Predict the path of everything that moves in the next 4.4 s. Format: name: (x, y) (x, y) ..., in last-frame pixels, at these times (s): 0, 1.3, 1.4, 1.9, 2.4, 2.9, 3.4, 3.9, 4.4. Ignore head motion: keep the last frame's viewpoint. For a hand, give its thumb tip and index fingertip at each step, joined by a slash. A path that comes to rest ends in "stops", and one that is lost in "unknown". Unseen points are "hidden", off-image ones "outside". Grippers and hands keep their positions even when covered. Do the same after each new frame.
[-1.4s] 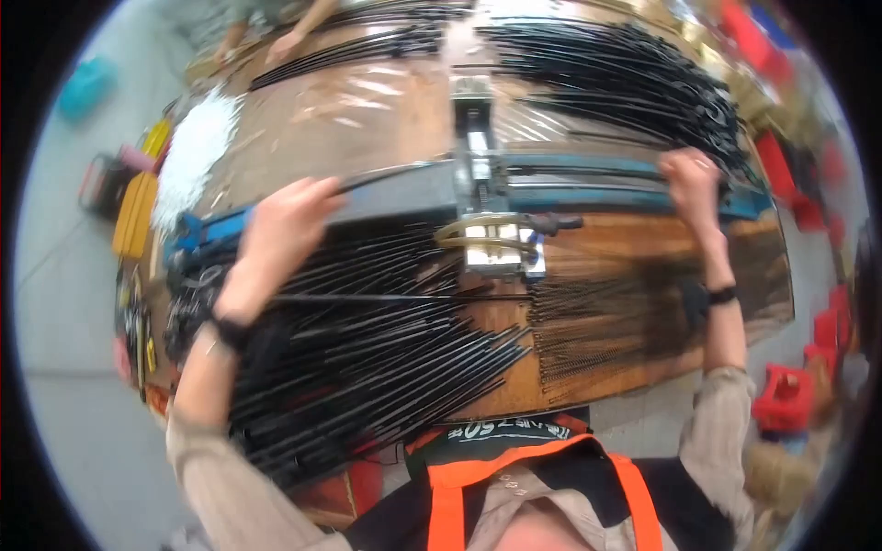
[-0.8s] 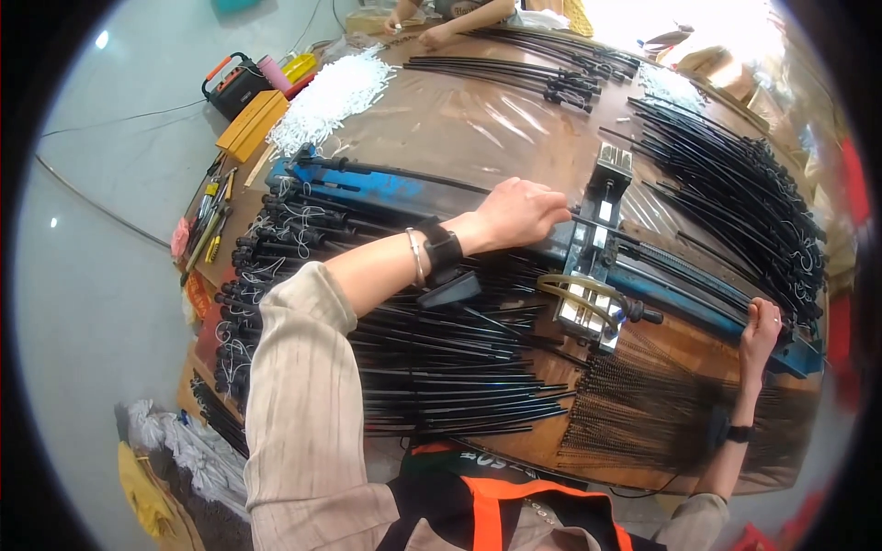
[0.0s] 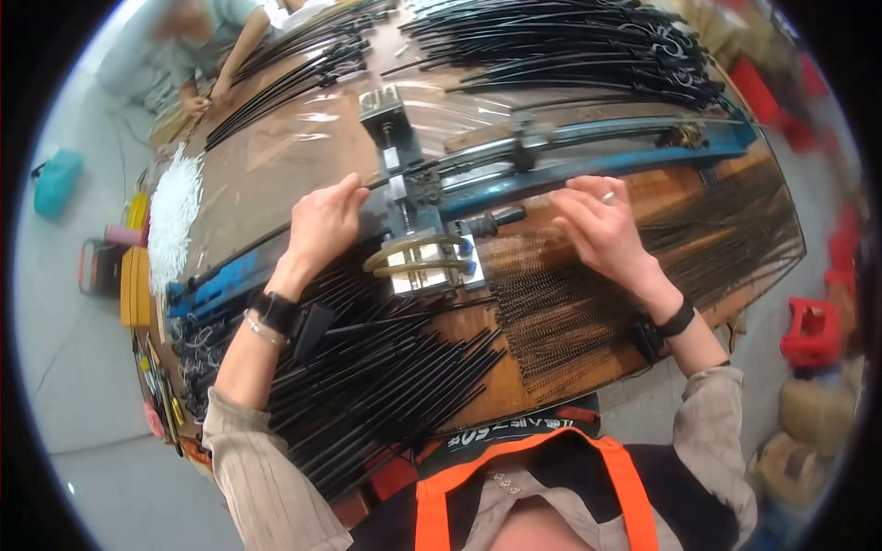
black umbrella shaft: (296, 225) (278, 142) stops
black umbrella shaft: hidden (321, 334) (333, 330) (336, 351) (394, 212) (448, 213) (375, 230) (196, 248) (196, 308)
long thin coil spring: hidden (599, 272) (607, 254) (632, 282) (651, 203) (670, 230) (630, 224) (519, 54) (400, 108)
left hand: (363, 191)/(352, 197) (416, 317)/(405, 311) (428, 320)/(420, 313) (441, 347)/(440, 333) (467, 201)/(493, 181) (517, 218)/(561, 201) (438, 221)/(483, 198) (213, 217)/(205, 202) (211, 281)/(203, 268)
right hand: (565, 218)/(555, 191) (492, 304)/(498, 295) (506, 288)/(510, 283) (530, 322)/(516, 307) (626, 209)/(636, 177) (657, 191)/(671, 168) (595, 214)/(598, 172) (459, 151)/(449, 137) (374, 183)/(375, 180)

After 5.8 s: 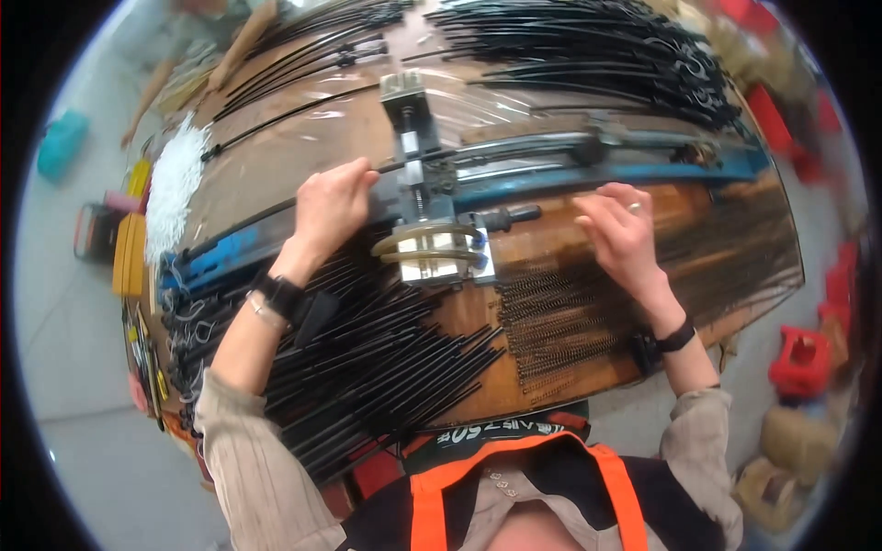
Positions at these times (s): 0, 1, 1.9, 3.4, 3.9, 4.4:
black umbrella shaft: (289, 207) (272, 177) (304, 142) stops
black umbrella shaft: hidden hidden hidden (346, 347) (382, 218) (452, 179)
long thin coil spring: hidden (630, 250) (661, 242) (664, 245) (639, 192) (671, 209)
left hand: (378, 175)/(366, 183) (306, 168)/(303, 167) (353, 306)/(357, 289) (443, 326)/(441, 303) (456, 222)/(493, 200) (516, 198)/(555, 180)
right hand: (592, 213)/(581, 192) (527, 282)/(522, 266) (488, 283)/(487, 276) (533, 285)/(526, 275) (635, 220)/(656, 190) (653, 193)/(672, 167)

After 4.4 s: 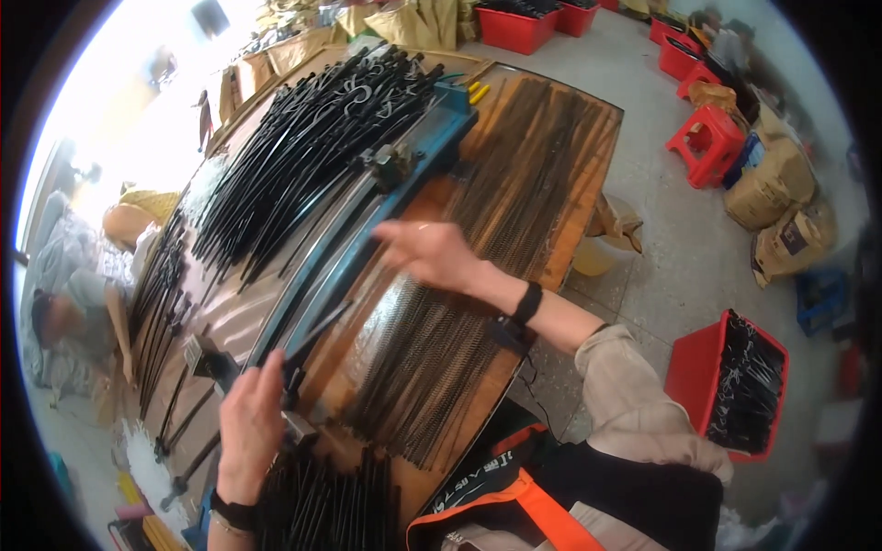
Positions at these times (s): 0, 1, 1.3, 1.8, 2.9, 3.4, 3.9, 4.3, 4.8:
black umbrella shaft: (234, 420) (162, 482) (192, 521) (206, 529) (221, 450) (220, 453) (238, 449) (207, 433) (207, 433)
long thin coil spring: (407, 255) (229, 276) (199, 353) (225, 364) (317, 271) hidden hidden hidden hidden
long thin coil spring: hidden hidden hidden hidden hidden hidden hidden (384, 328) (407, 306)
left hand: (285, 386)/(291, 353) (162, 471)/(151, 459) (182, 519)/(171, 510) (194, 521)/(186, 515) (232, 415)/(231, 412) (228, 410)/(230, 418) (243, 409)/(243, 417) (238, 459)/(232, 460) (319, 509)/(315, 503)
right hand: (382, 261)/(371, 226) (307, 305)/(296, 302) (208, 397)/(209, 394) (224, 403)/(222, 400) (352, 217)/(349, 211) (330, 348)/(309, 338) (329, 371)/(316, 357) (372, 395)/(357, 388) (363, 404)/(358, 398)

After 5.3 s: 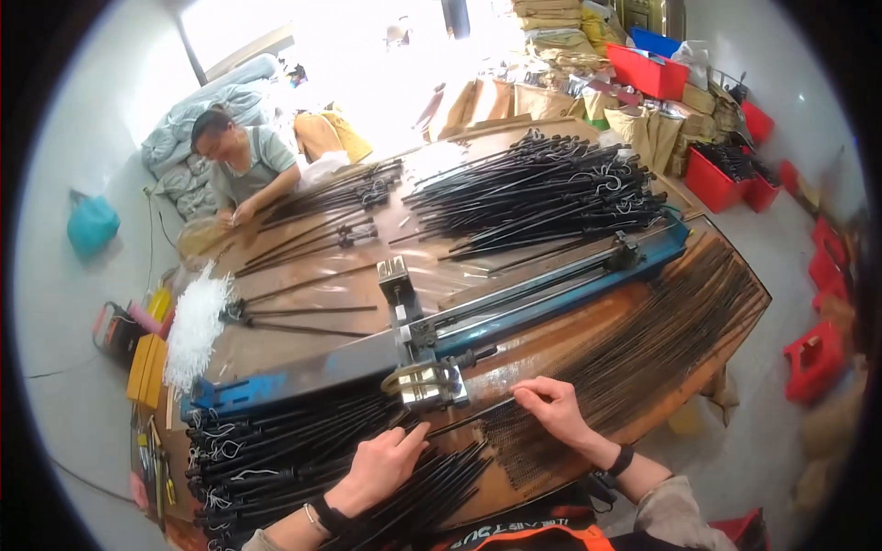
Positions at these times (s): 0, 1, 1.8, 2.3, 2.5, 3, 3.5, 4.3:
black umbrella shaft: (358, 456) (410, 325) (357, 333) (341, 371) (336, 386) (337, 395) (350, 391) (241, 372)
long thin coil spring: (627, 337) (624, 307) (572, 317) (566, 334) (558, 333) (563, 351) (580, 343) (456, 237)
left hand: (427, 446)/(432, 428) (438, 334)/(452, 315) (369, 350)/(389, 329) (383, 372)/(396, 352) (380, 380)/(392, 359) (391, 394)/(403, 373) (405, 393)/(420, 371) (267, 356)/(260, 341)
right hand: (518, 390)/(514, 384) (584, 321)/(586, 295) (526, 335)/(525, 333) (537, 339)/(536, 328) (523, 349)/(522, 335) (519, 379)/(517, 371) (534, 352)/(535, 334) (401, 299)/(400, 298)

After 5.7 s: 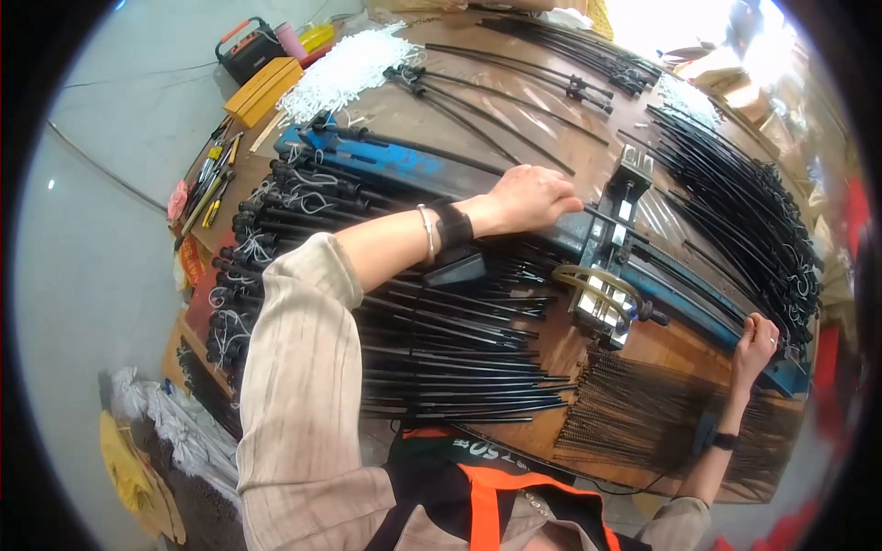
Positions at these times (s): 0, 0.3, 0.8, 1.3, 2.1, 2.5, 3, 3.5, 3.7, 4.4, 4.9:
black umbrella shaft: (475, 164) (451, 192) (458, 176) (473, 129) (455, 144) stops
black umbrella shaft: hidden hidden hidden hidden (408, 305) (451, 325) (531, 313) (639, 284) (637, 264) (549, 237) (521, 256)
long thin coil spring: hidden hidden hidden hidden (684, 393) (698, 411) (701, 397) (727, 379) (745, 382) (716, 377) (708, 377)
left hand: (576, 205)/(563, 203) (548, 212)/(534, 212) (550, 205)/(536, 204) (519, 154)/(524, 149) (486, 324)/(485, 316) (513, 354)/(511, 350) (590, 352)/(591, 349) (652, 293)/(683, 297) (644, 277)/(677, 280) (574, 267)/(623, 268) (568, 294)/(612, 297)
right hand: (750, 315)/(751, 314) (681, 328)/(690, 310) (632, 324)/(645, 306) (603, 378)/(620, 351) (605, 361)/(605, 351) (588, 374)/(592, 354) (637, 377)/(672, 345) (705, 372)/(718, 356) (736, 376)/(746, 370) (697, 351)/(697, 351) (670, 352)/(685, 343)

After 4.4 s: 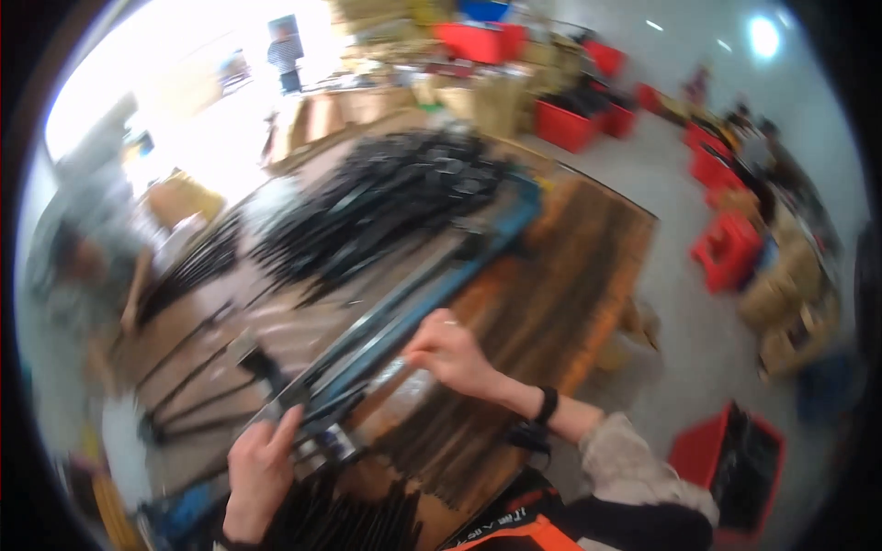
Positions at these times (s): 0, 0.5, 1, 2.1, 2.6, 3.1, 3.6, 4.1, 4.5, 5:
black umbrella shaft: (248, 459) (248, 488) (165, 498) (199, 485) (212, 465) (224, 468) (224, 454) (233, 417) hidden hidden
long thin coil spring: (448, 337) (431, 358) (297, 281) (364, 314) (379, 309) hidden hidden hidden hidden hidden
black machine lever: (342, 411) (342, 411) (342, 411) (342, 411) (342, 411) (342, 411) (363, 406) (352, 405) stops
left hand: (283, 446)/(296, 412) (291, 467)/(302, 441) (167, 473)/(157, 460) (217, 477)/(212, 469) (264, 417)/(259, 422) (258, 433)/(255, 438) (258, 423)/(255, 429) (228, 434)/(229, 413) (284, 522)/(275, 515) (302, 537)/(299, 529)
right hand: (408, 357)/(410, 355) (392, 390)/(381, 379) (267, 368)/(260, 368) (413, 268)/(408, 267) (437, 257)/(439, 255) (412, 377)/(399, 376) (377, 411)/(367, 397) (405, 456)/(391, 429) (380, 449)/(384, 436) (383, 466)/(385, 451)

